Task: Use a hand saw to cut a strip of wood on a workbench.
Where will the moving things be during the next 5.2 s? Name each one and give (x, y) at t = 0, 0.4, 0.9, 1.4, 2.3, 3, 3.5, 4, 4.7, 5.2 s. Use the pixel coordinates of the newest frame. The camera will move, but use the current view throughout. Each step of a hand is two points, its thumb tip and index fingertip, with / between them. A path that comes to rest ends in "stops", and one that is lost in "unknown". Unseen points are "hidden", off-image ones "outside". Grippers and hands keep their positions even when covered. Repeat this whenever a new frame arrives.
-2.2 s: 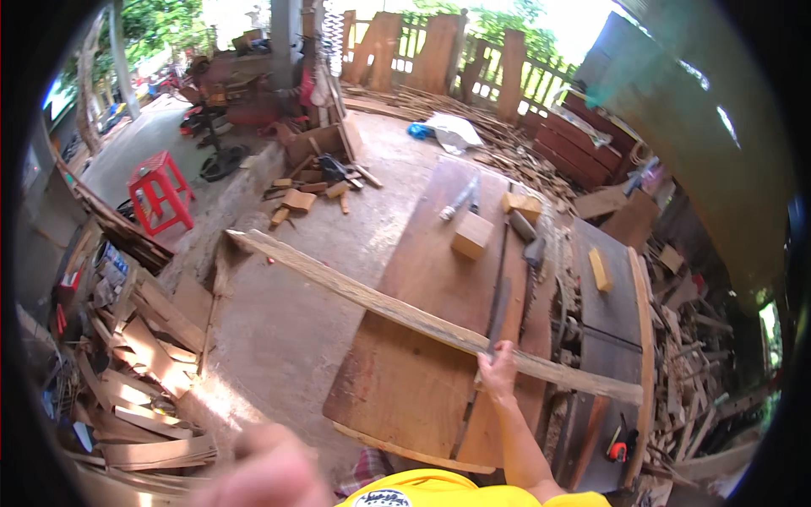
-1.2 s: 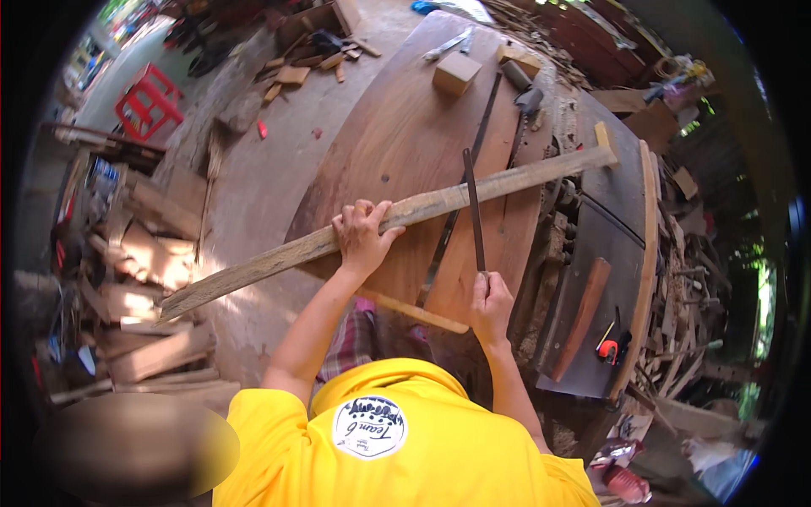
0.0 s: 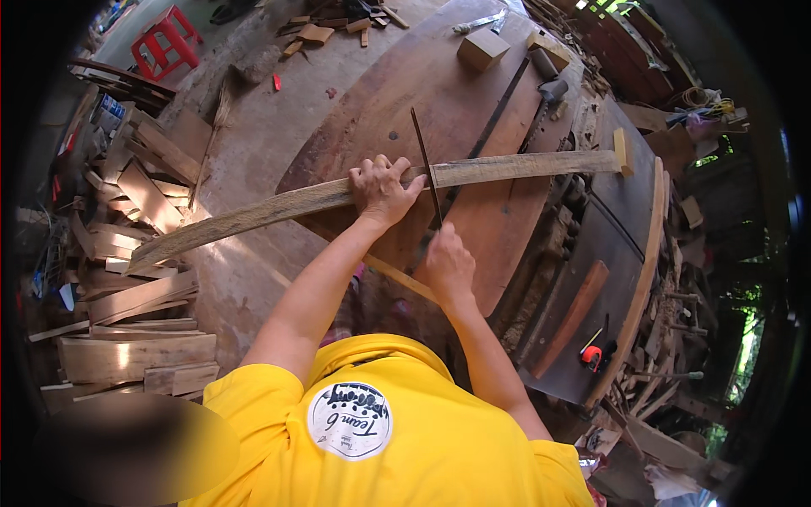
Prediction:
thin dark hand saw blade: (426, 166) (426, 156) (423, 159) (429, 190) (423, 139) (427, 138) (427, 155) (456, 163) (423, 150) (422, 163)
right hand: (437, 233)/(444, 236) (439, 232)/(442, 233) (437, 238)/(441, 233) (442, 247)/(447, 250) (435, 213)/(445, 210) (438, 221)/(443, 218) (440, 232)/(443, 228) (450, 239)/(456, 243) (436, 229)/(439, 230) (434, 237)/(438, 235)

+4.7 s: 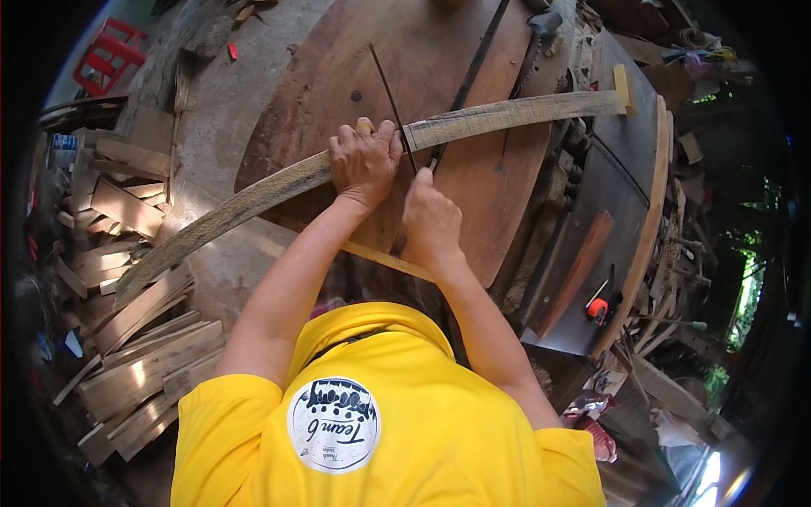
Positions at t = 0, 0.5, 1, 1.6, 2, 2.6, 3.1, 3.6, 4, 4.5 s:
thin dark hand saw blade: (393, 108) (394, 123) (391, 122) (388, 95) (385, 95) (402, 138) (389, 94) (400, 136) (401, 144) (395, 117)
right hand: (420, 198)/(423, 198) (419, 207)/(424, 204) (412, 204)/(420, 206) (413, 181)/(419, 185) (412, 181)/(417, 180) (417, 216)/(421, 219) (412, 184)/(419, 188) (415, 207)/(423, 212) (416, 210)/(424, 215) (416, 200)/(422, 203)

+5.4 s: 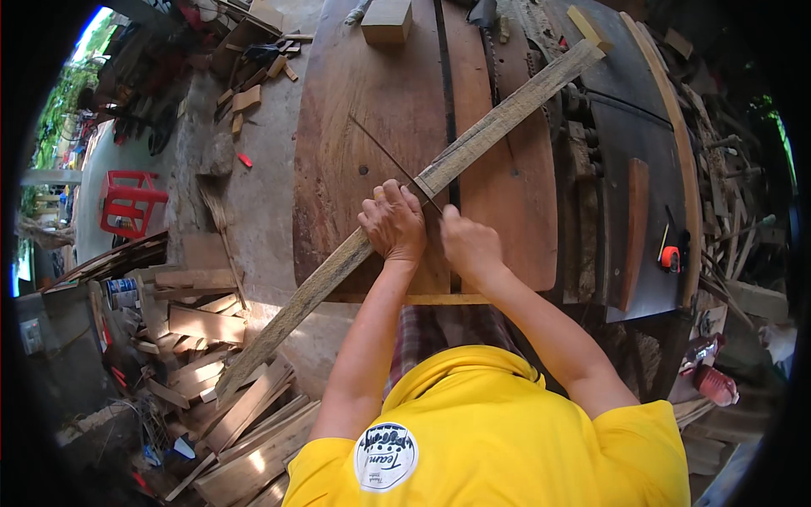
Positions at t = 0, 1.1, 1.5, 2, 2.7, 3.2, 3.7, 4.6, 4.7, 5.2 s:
thin dark hand saw blade: (395, 162) (393, 156) (398, 165) (429, 196) (418, 186) (411, 172) (388, 151) (417, 185) (422, 182) (392, 147)
right hand: (451, 231)/(458, 232) (445, 226)/(454, 227) (451, 229)/(459, 231) (472, 257)/(479, 258) (464, 247)/(469, 246) (462, 240)/(469, 242) (446, 222)/(455, 221) (461, 243)/(470, 242) (463, 241)/(472, 241) (450, 217)/(458, 217)

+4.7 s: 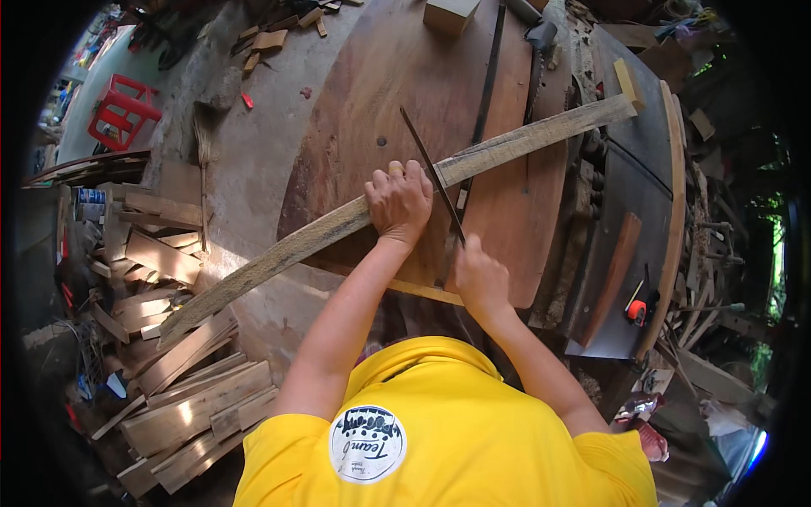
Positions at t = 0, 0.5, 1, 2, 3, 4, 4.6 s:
long wooden strip: (416, 186) (418, 183) (415, 189) (412, 182) (387, 207) stops
thin dark hand saw blade: (433, 171) (416, 128) (421, 149) (531, 231) (413, 200) (420, 203) (407, 190)
left hand: (419, 173)/(409, 175) (424, 173)/(414, 175) (423, 174)/(411, 175) (433, 180)/(414, 172) (395, 183)/(387, 190) stops
right hand: (457, 240)/(465, 242) (450, 213)/(458, 215) (452, 224)/(459, 222) (541, 311)/(545, 314) (439, 275)/(448, 277) (444, 272)/(456, 272) (435, 256)/(448, 256)

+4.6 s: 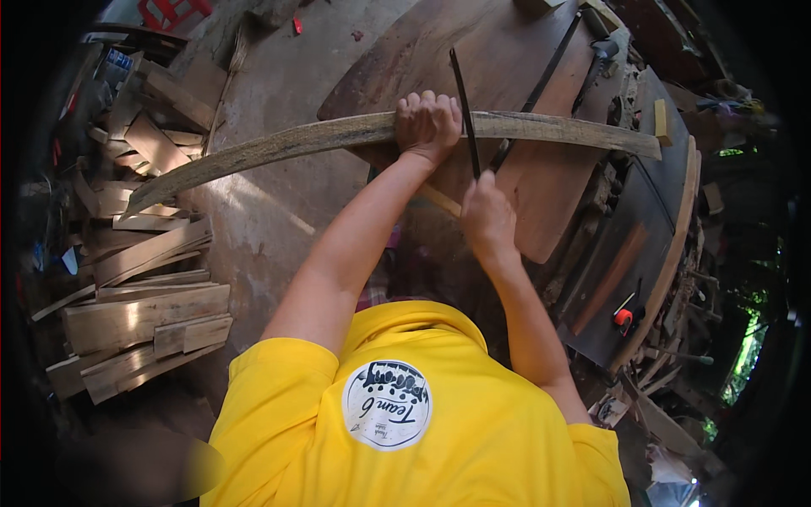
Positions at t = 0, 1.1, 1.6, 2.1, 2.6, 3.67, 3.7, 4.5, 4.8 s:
thin dark hand saw blade: (466, 112) (461, 91) (465, 132) (464, 102) (465, 81) (469, 77) (467, 78) (464, 98) (467, 80)
right hand: (472, 181)/(482, 187) (467, 177)/(474, 177) (467, 203)/(472, 205) (470, 177)/(477, 184) (467, 160)/(478, 164) (475, 150)/(483, 149) (474, 159)/(482, 158) (469, 173)/(479, 178) (468, 158)/(480, 162)

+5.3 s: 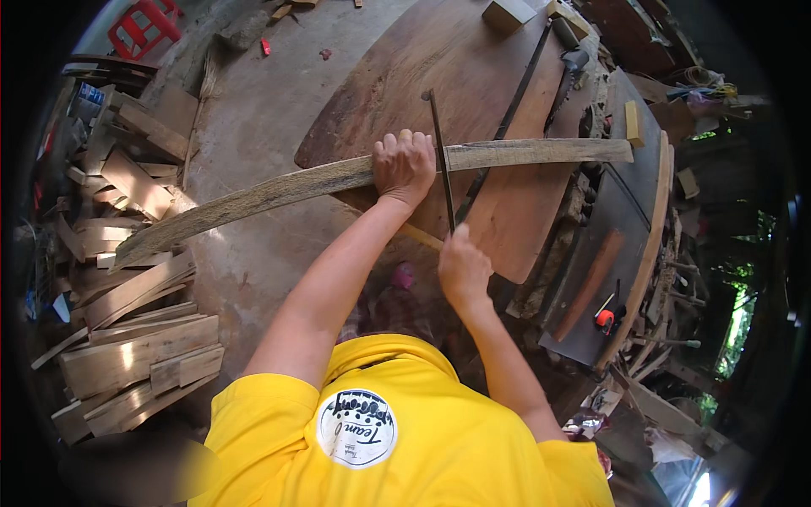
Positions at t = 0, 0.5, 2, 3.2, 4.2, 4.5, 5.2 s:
thin dark hand saw blade: (442, 160) (448, 135) (441, 125) (446, 114) (446, 149) (444, 159) (441, 143)
right hand: (447, 223)/(458, 227) (451, 212)/(461, 215) (449, 214)/(453, 213) (453, 196)/(458, 196) (452, 225)/(462, 223) (451, 229)/(459, 227) (448, 209)/(458, 210)

